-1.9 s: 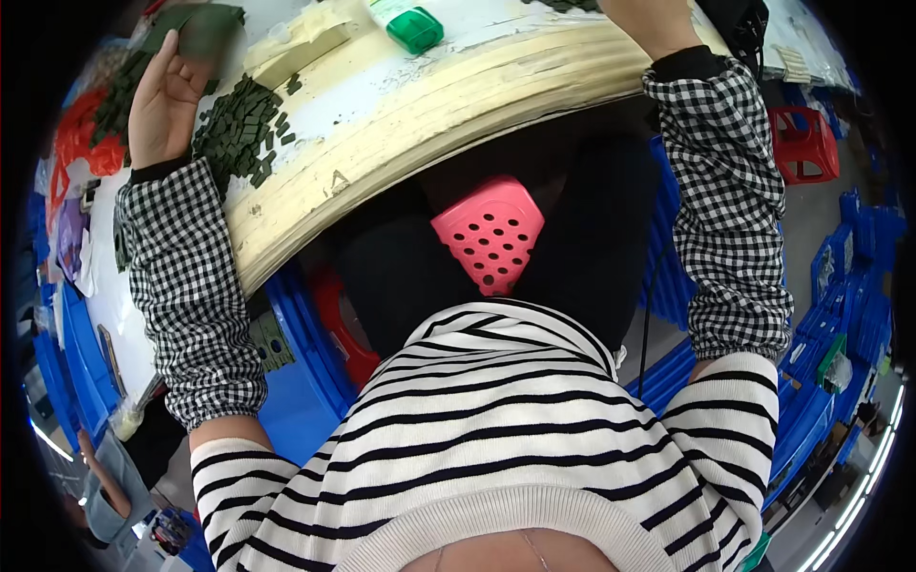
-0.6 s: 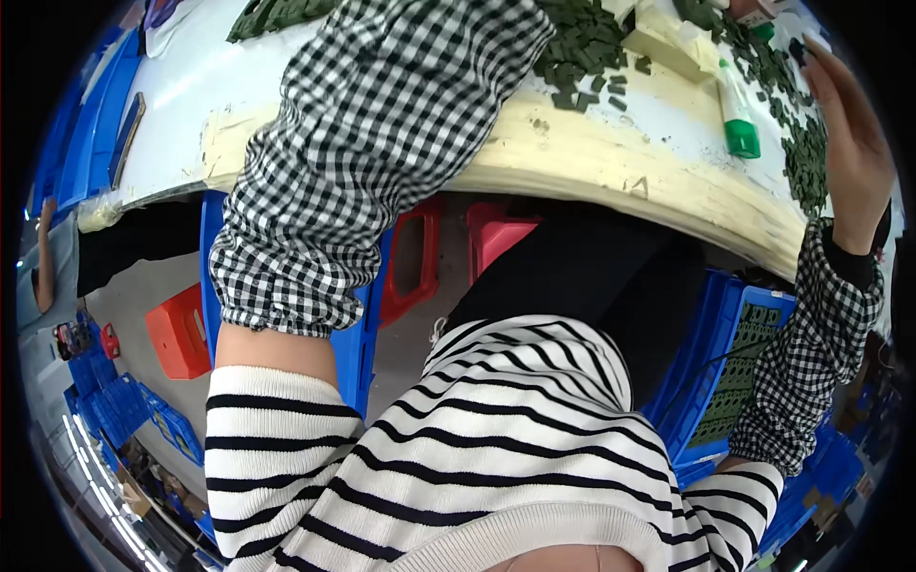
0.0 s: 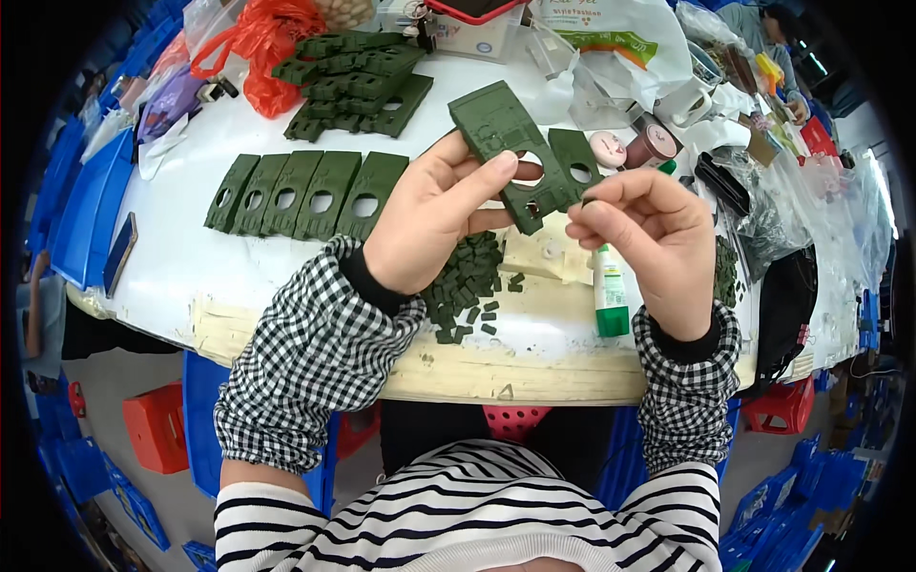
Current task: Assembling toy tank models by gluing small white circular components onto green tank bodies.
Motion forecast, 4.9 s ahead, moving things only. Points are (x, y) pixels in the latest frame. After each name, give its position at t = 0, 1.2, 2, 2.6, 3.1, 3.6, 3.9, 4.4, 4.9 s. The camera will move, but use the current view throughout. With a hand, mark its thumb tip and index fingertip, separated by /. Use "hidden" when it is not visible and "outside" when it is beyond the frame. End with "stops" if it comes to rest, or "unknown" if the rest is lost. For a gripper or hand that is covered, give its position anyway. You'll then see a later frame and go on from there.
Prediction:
green tank hull: (512, 153) (516, 164) (528, 173) (531, 173) (532, 172) (530, 168) (518, 144) (519, 148) (511, 139)
small green hatch piece: (587, 202) (583, 226) (563, 241) (562, 239) (564, 237) (569, 232) (563, 214) (563, 212) (557, 200)
left hand: (504, 147)/(523, 134) (514, 164)/(531, 145) (535, 181)/(543, 155) (538, 184)/(546, 154) (542, 185)/(545, 151) (537, 179)/(542, 151) (525, 168)/(532, 137) (527, 170)/(534, 143) (515, 154)/(527, 131)
right hand: (594, 203)/(588, 185) (591, 241)/(585, 220) (571, 253)/(578, 243) (570, 253)/(578, 243) (571, 251)/(583, 242) (572, 247)/(587, 236) (566, 253)/(585, 222) (569, 247)/(581, 220) (560, 253)/(566, 209)

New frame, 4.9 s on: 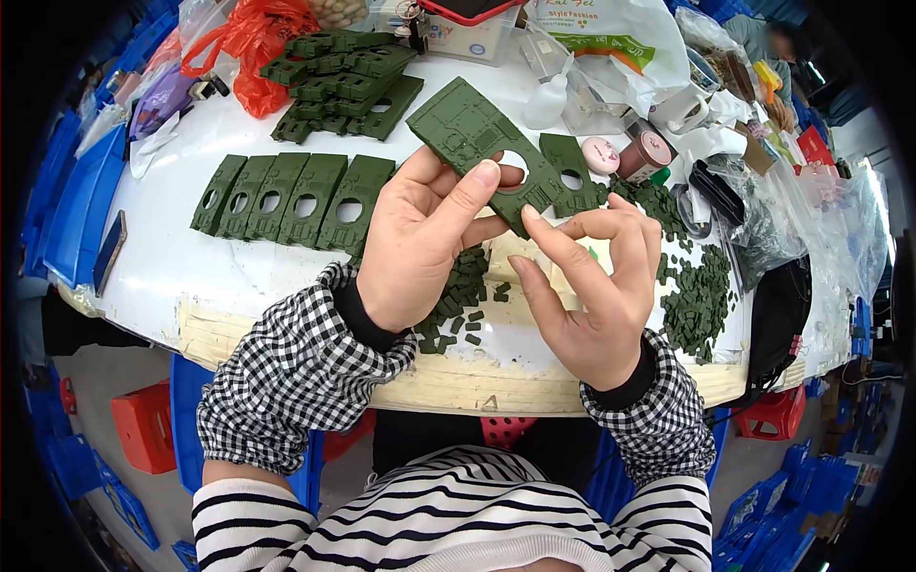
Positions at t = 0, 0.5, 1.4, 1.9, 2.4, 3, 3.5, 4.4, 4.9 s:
green tank hull: (484, 153) (537, 224) (287, 105) (184, 170) (193, 164) (123, 232) (221, 417) (174, 355) (182, 333)
green tank hull: (218, 194) (218, 194) (218, 194) (218, 194) (213, 162) (140, 234) (239, 417) (190, 356) (200, 336)
green tank hull: (245, 196) (245, 196) (245, 196) (245, 196) (245, 196) (151, 266) (257, 434) (273, 437) (273, 437)
left hand: (485, 167)/(499, 146) (523, 217)/(550, 204) (276, 185)/(240, 104) (182, 191)/(168, 168) (225, 165)/(198, 171) (153, 259)/(139, 268) (255, 444)/(239, 440) (202, 378)/(190, 380) (206, 347)/(194, 354)
right hand: (531, 259)/(533, 217) (622, 193)/(592, 168) (621, 189)/(596, 159) (599, 191)/(581, 179) (589, 192)/(572, 183) (589, 183)/(574, 166) (612, 178)/(593, 158) (607, 182)/(585, 165) (607, 184)/(583, 169)

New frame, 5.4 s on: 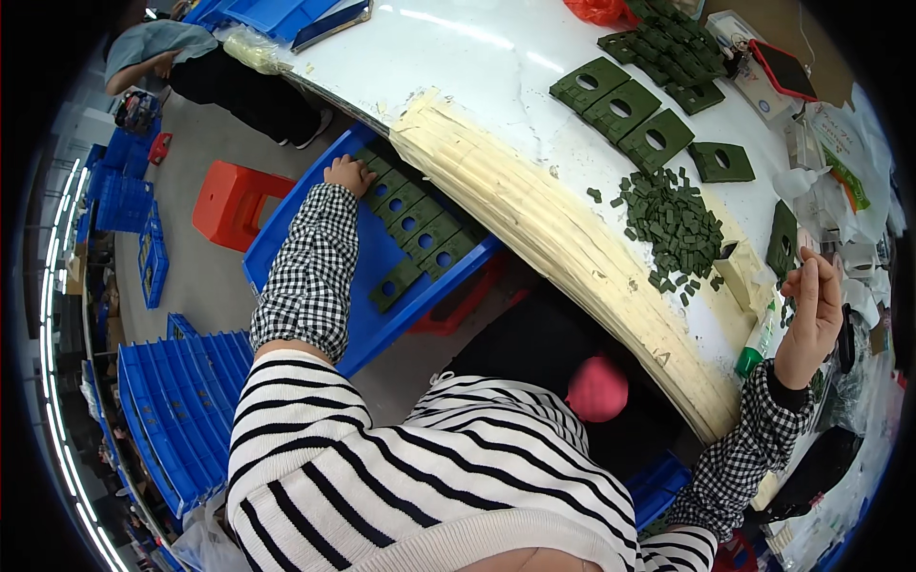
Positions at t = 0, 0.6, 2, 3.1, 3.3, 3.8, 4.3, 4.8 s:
three green tank hulls: (623, 112) (637, 105) (314, 219) (380, 252) stops
green tank hull: (721, 162) (721, 162) (721, 162) (721, 162) (721, 162) (721, 162) (732, 158) (307, 186)
left hand: (374, 175)/(363, 169) (664, 125)/(611, 86) (320, 233)/(304, 228) (379, 276)/(364, 264) (377, 273)/(364, 261) (568, 98)/(547, 81) (716, 169)/(716, 137) (296, 210)/(285, 197)
right hand: (811, 266)/(803, 250) (810, 267)/(802, 254) (813, 271)/(807, 247) (815, 270)/(806, 246) (811, 269)/(805, 249) (822, 270)/(816, 257) stops

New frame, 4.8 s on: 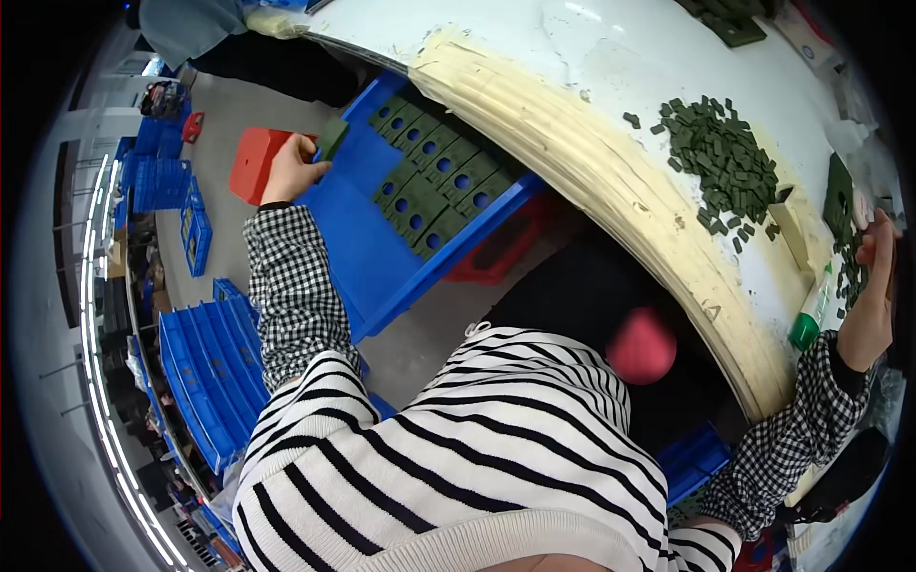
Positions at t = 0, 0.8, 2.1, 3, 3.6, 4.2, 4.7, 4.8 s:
green tank hull: (329, 140) (375, 171) (385, 171) (385, 171) (385, 171) (385, 171) hidden hidden
left hand: (320, 165)/(306, 153) (382, 178)/(365, 162) (334, 178)/(351, 185) (315, 180)/(338, 187) (310, 169)/(329, 171) (289, 169)/(306, 168) outside outside

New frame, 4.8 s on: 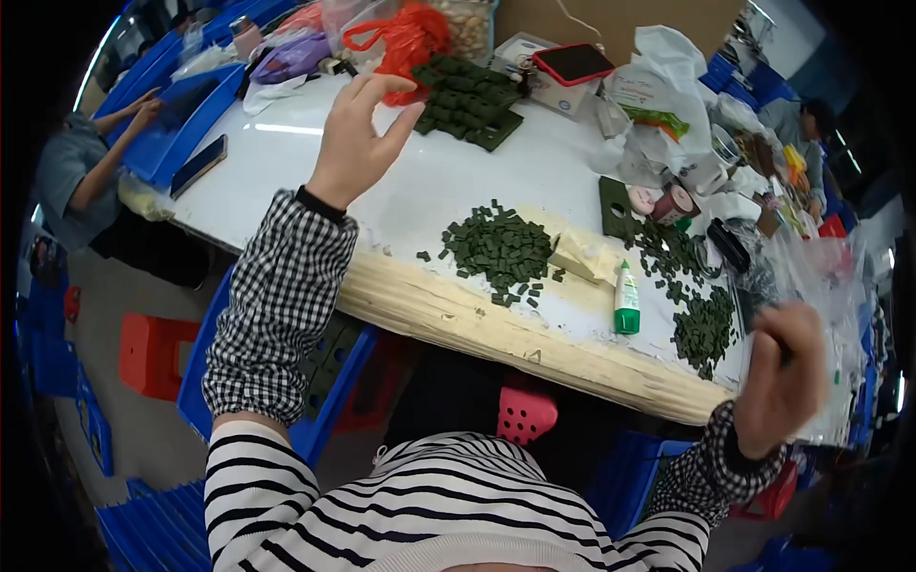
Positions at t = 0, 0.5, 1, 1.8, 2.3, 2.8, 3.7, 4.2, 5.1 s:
green tank hull: hidden hidden (482, 69) (575, 179) (572, 197) stops
white and green glue bottle: (625, 299) (626, 297) (664, 307) (683, 191) (657, 203) stops
left hand: (416, 109)/(408, 90) (509, 85)/(493, 71) (490, 70)/(479, 55) (548, 210)/(557, 124) (548, 233)/(561, 142) (556, 228)/(567, 144) (554, 230)/(564, 147) (555, 230)/(564, 145) (556, 227)/(561, 139)
right hand: (761, 321)/(768, 312) (634, 331)/(622, 311) (652, 315)/(677, 302) (695, 185)/(690, 176) (664, 198)/(658, 187) (664, 198)/(658, 188) (662, 197)/(658, 191) (662, 198)/(659, 189) (654, 194)/(657, 187)

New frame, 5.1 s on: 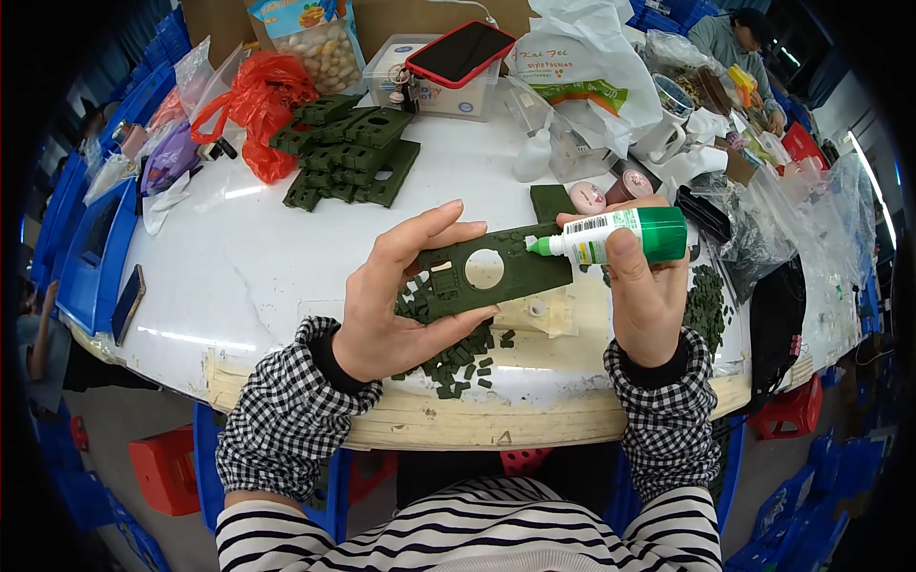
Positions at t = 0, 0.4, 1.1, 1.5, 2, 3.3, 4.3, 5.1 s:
green tank hull: (494, 269) (496, 268) (502, 311) (512, 347) stops
white and green glue bottle: (611, 236) (620, 230) (609, 246) (577, 268) stops
left hand: (486, 309)/(457, 203) (481, 314)/(454, 201) (479, 300)/(502, 221) (500, 336)/(527, 257) stops
right hand: (608, 235)/(610, 215) (632, 220)/(616, 206) (624, 255)/(599, 219) (570, 283)/(571, 251) (569, 282)/(569, 250) (573, 277)/(571, 247) (570, 278)/(569, 247) (574, 282)/(566, 254)

